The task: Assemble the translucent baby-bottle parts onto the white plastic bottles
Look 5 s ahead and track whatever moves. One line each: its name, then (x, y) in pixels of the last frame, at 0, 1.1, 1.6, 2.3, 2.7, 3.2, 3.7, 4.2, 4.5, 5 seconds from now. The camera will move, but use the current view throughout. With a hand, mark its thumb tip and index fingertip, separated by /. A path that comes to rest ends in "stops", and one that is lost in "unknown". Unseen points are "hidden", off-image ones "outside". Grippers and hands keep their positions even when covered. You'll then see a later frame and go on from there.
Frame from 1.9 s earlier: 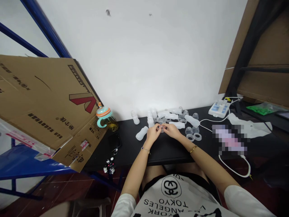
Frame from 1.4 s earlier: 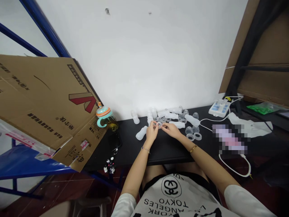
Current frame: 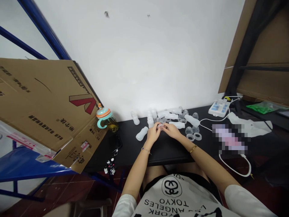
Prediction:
white plastic bottle: (179, 125) (179, 125) (179, 125) (179, 125) (179, 125) (179, 125) (179, 125) (179, 125) (179, 125) (172, 125)
left hand: (160, 127)/(161, 124) (160, 129)/(160, 121) (160, 126)/(160, 125) (162, 127)/(162, 127) (161, 126)/(160, 123) (161, 126)/(158, 120) (162, 127)/(159, 120) (163, 131)/(161, 126) (163, 133)/(162, 129) (163, 129)/(161, 126)
right hand: (162, 127)/(162, 129) (163, 128)/(164, 129) (162, 126)/(161, 126) (163, 128)/(163, 128) (162, 127)/(163, 126) (162, 126)/(161, 125) (163, 124)/(162, 123) (162, 126)/(162, 127) (163, 129)/(162, 129) (169, 119)/(168, 122)

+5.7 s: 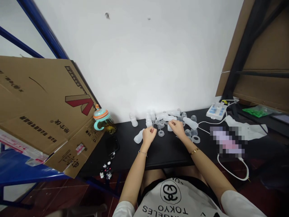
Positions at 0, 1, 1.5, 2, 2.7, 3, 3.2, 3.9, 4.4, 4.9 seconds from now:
white plastic bottle: (171, 127) (168, 126) (167, 130) (167, 131) (161, 127) (159, 127) (157, 126) (149, 124) (151, 123) (155, 127)
left hand: (154, 130)/(151, 134) (154, 130)/(152, 134) (156, 129)/(153, 134) (156, 129)/(154, 134) (159, 129)/(157, 120) (161, 131)/(153, 118) (160, 129)/(148, 117) (152, 125)/(145, 120) (153, 125)/(145, 119) (154, 126)/(153, 121)
right hand: (170, 122)/(173, 127) (171, 126)/(166, 121) (173, 128)/(164, 123) (172, 131)/(164, 129) (160, 132)/(160, 127) (160, 133)/(158, 127) (159, 133)/(158, 125) (160, 133)/(157, 130) (160, 135)/(156, 129) (159, 137)/(155, 131)

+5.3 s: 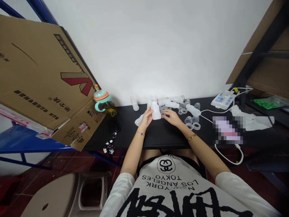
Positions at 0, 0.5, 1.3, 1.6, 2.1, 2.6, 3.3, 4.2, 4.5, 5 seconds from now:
translucent bottle collar with nipple: (163, 115) (166, 114) (168, 110) (169, 107) (175, 109) (172, 108) (172, 107) (170, 107) (167, 109) (167, 110)
white plastic bottle: (156, 111) (156, 111) (156, 112) (158, 113) stops
left hand: (154, 110)/(156, 106) (154, 110)/(156, 107) (155, 110)/(157, 107) (157, 111)/(159, 109) (158, 112)/(161, 109) (159, 112)/(161, 110) (161, 116)/(160, 110) (162, 118)/(160, 108) stops
right hand: (162, 116)/(160, 114) (166, 111)/(166, 111) (170, 108)/(172, 103) (173, 106)/(173, 105) (175, 107)/(175, 104) (174, 105)/(174, 104) (176, 104)/(178, 105) (174, 105)/(175, 105) (171, 106)/(173, 106) (171, 106)/(172, 106)

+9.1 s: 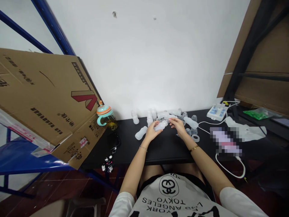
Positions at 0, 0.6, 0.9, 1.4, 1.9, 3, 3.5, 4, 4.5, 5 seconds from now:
left hand: (162, 130)/(160, 122) (163, 130)/(160, 122) (163, 131)/(160, 123) (162, 131)/(161, 123) (162, 131)/(161, 123) (160, 126)/(160, 123) (160, 125)/(161, 124) (157, 122)/(161, 128) unknown

